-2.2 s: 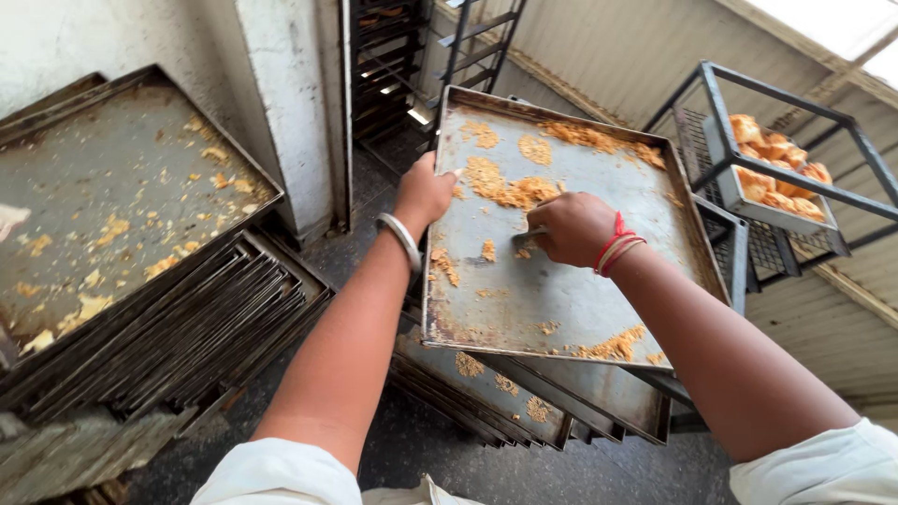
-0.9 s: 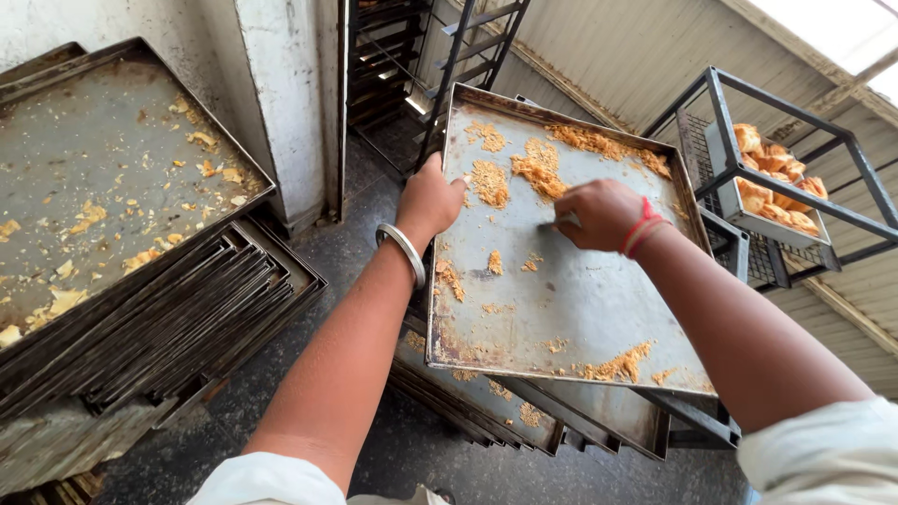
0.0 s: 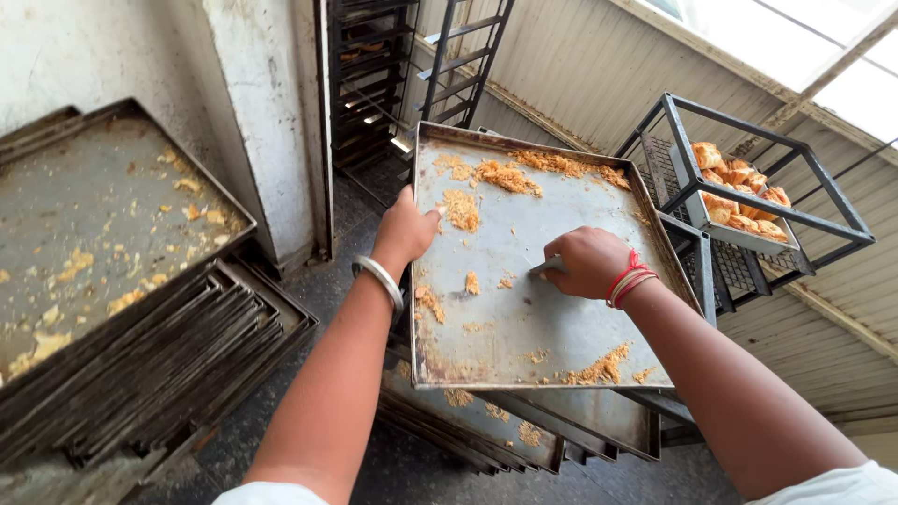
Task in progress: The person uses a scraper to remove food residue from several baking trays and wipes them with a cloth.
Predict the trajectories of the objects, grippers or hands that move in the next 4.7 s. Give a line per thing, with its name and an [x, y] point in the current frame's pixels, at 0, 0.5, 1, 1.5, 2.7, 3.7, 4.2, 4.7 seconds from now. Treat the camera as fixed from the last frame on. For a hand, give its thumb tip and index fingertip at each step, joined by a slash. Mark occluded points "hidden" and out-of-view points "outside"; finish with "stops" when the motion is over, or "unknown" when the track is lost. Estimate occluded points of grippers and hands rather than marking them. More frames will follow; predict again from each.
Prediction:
flat metal scraper: [547, 267] [494, 168] [496, 169] [471, 287] [446, 206] [430, 177] [612, 264] [680, 320]
left hand: [437, 213]/[413, 192] [444, 214]/[408, 183] [442, 207]/[412, 179] [422, 174]/[416, 173] [426, 175]/[410, 175] [426, 173]/[408, 171] [432, 178]/[422, 168] [425, 289]/[417, 222]
right hand: [550, 277]/[555, 272] [493, 170]/[505, 166] [495, 182]/[506, 169] [473, 291]/[484, 284] [449, 219]/[449, 210] [429, 195]/[446, 183] [615, 262]/[627, 261] [657, 319]/[665, 312]

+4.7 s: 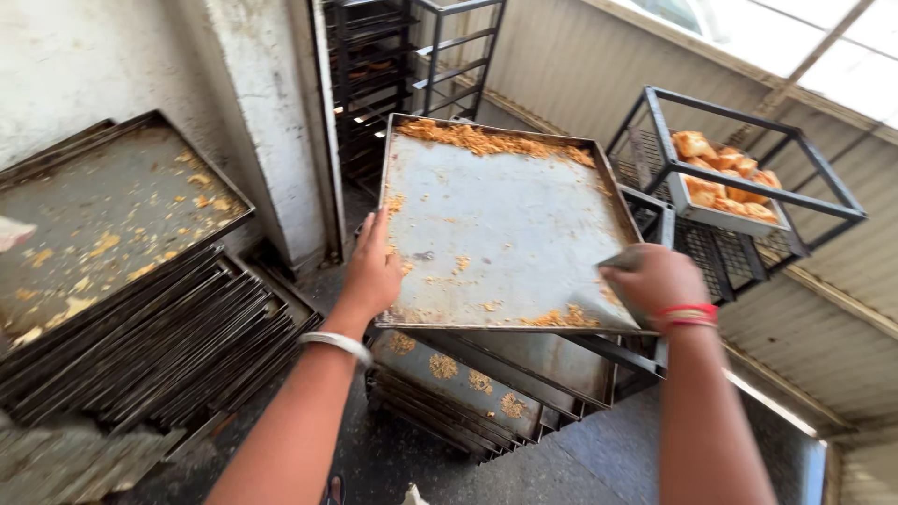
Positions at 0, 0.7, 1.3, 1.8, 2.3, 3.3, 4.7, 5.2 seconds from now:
metal baking tray with scattered crumbs: [505, 229] [531, 320] [653, 465] outside outside outside outside outside
flat metal scraper: [624, 274] [684, 469] outside outside outside outside outside outside
left hand: [393, 252]/[382, 193] [377, 338]/[400, 343] [563, 465]/[544, 471] outside outside outside outside outside
right hand: [602, 273]/[613, 269] [673, 430]/[696, 442] outside outside outside outside outside outside

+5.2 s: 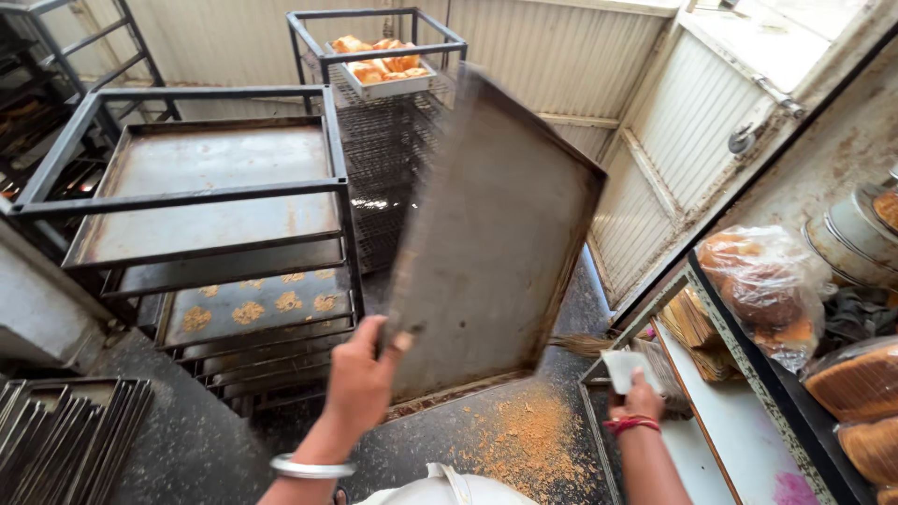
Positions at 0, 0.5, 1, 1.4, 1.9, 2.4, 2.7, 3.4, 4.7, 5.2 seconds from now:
metal baking tray with scattered crumbs: [484, 245] [405, 371] [293, 437] [273, 416] [274, 384] [256, 312] [262, 309] [262, 309] [262, 309] hidden
metal baking tray with rows of round residue patches: [255, 309] [255, 309] [255, 309] [255, 309] hidden hidden hidden [257, 324] outside [16, 351]
flat metal scraper: [629, 370] [499, 414] [452, 479] [414, 459] [391, 419] [374, 274] [343, 367] [326, 446] [421, 438] [402, 466]
left hand: [407, 337]/[401, 337] [336, 402]/[325, 392] outside [126, 488]/[141, 490] [129, 484]/[159, 501] [162, 326]/[182, 330] [223, 364]/[233, 379] [263, 328]/[277, 343] outside outside
right hand: [640, 362]/[634, 358] [505, 406]/[501, 398] [462, 467]/[451, 455] [419, 449]/[416, 435] [394, 397]/[397, 398] [379, 267]/[379, 260] [349, 358]/[352, 359] [339, 435]/[336, 441] [432, 429]/[422, 420] [396, 438]/[388, 434]

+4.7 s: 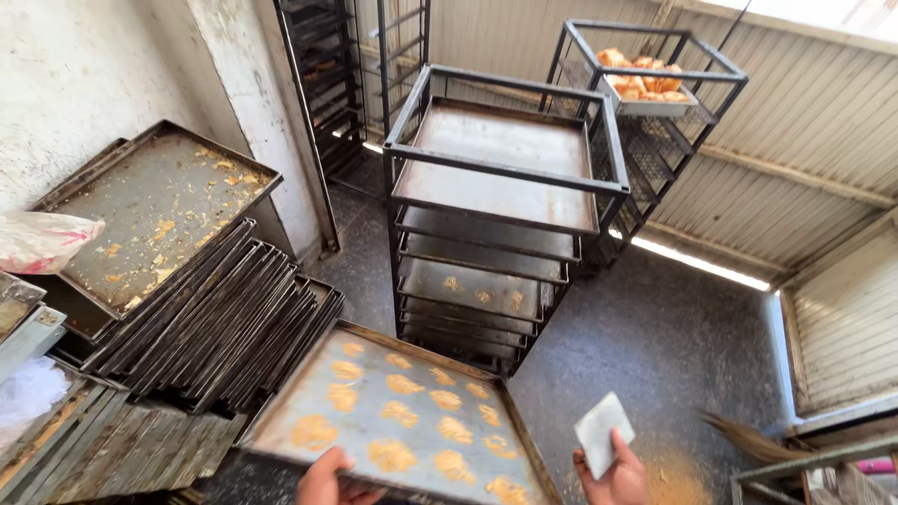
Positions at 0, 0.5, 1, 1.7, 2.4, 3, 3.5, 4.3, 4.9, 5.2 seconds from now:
metal baking tray with rows of round residue patches: [407, 418] [428, 229] [475, 146] [484, 133] [499, 120] [490, 141] stops
flat metal scraper: [603, 432] [575, 449] [583, 368] [595, 245] [637, 156] [573, 150] [550, 154] [567, 150] [558, 156] [574, 155]
left hand: [346, 453]/[358, 448] [282, 357]/[297, 313] [464, 229]/[484, 231] [474, 200]/[496, 226] [483, 181]/[532, 222] [448, 126]/[409, 86] [442, 122]/[406, 90] [438, 120]/[398, 93] stops
right hand: [619, 429]/[606, 416] [577, 421]/[565, 415] [570, 364]/[563, 359] [601, 249]/[608, 238] [646, 155]/[645, 149] [577, 151]/[576, 145] [549, 163]/[563, 156] [560, 154]/[562, 147] [554, 162]/[564, 154] [567, 161]/[572, 155]

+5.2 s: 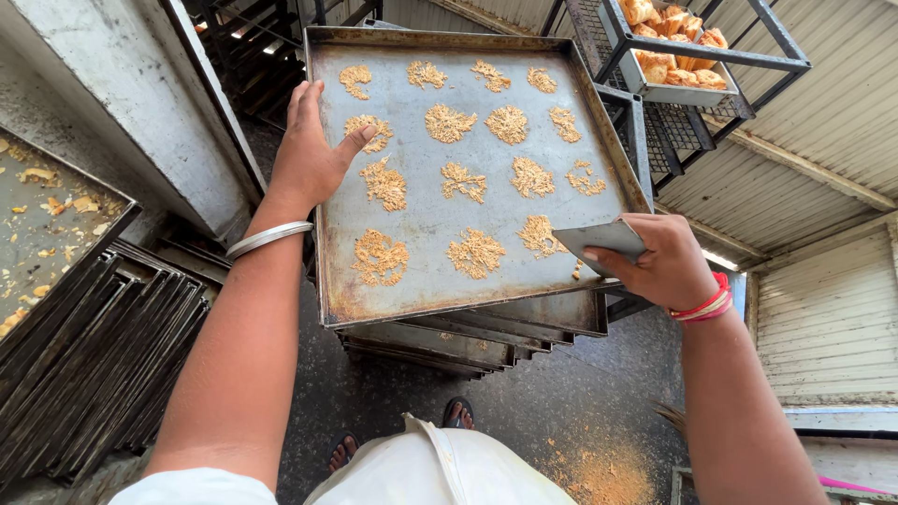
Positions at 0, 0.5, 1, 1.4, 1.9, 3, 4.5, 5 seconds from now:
flat metal scraper: [600, 245] [560, 252] [620, 233] [589, 221] [566, 222] [601, 259] [543, 118] [515, 32]
left hand: [374, 132]/[314, 82] [375, 127]/[315, 80] [375, 127]/[318, 86] [374, 124]/[318, 85] [369, 121]/[316, 83] [362, 137]/[313, 114] [340, 124]/[312, 101] [333, 117]/[306, 94]
right hand: [588, 254]/[597, 244] [560, 268]/[559, 251] [602, 230]/[606, 214] [578, 227]/[584, 213] [559, 229]/[582, 215] [639, 263]/[612, 245] [557, 124]/[566, 122] [522, 51]/[537, 38]

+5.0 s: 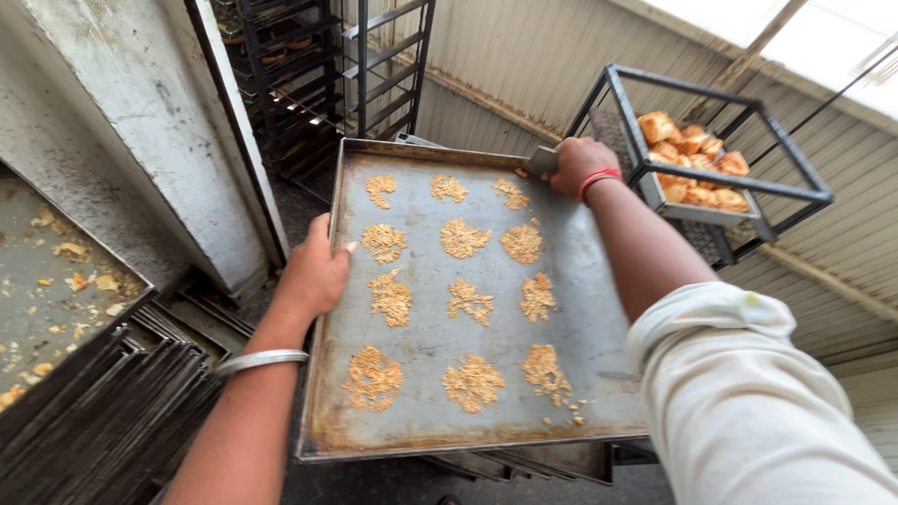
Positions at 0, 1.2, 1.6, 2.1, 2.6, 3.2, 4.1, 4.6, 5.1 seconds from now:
flat metal scraper: [543, 163] [569, 212] [560, 172] [605, 366] [534, 404] [543, 376] [494, 175] [514, 224] [537, 241]
right hand: [548, 181]/[564, 169] [568, 231]/[591, 218] [560, 193]/[581, 177] [607, 375]/[617, 358] [567, 410]/[562, 399] [541, 384]/[549, 363] [503, 187]/[508, 177] [520, 241]/[533, 222] [543, 256]/[545, 242]

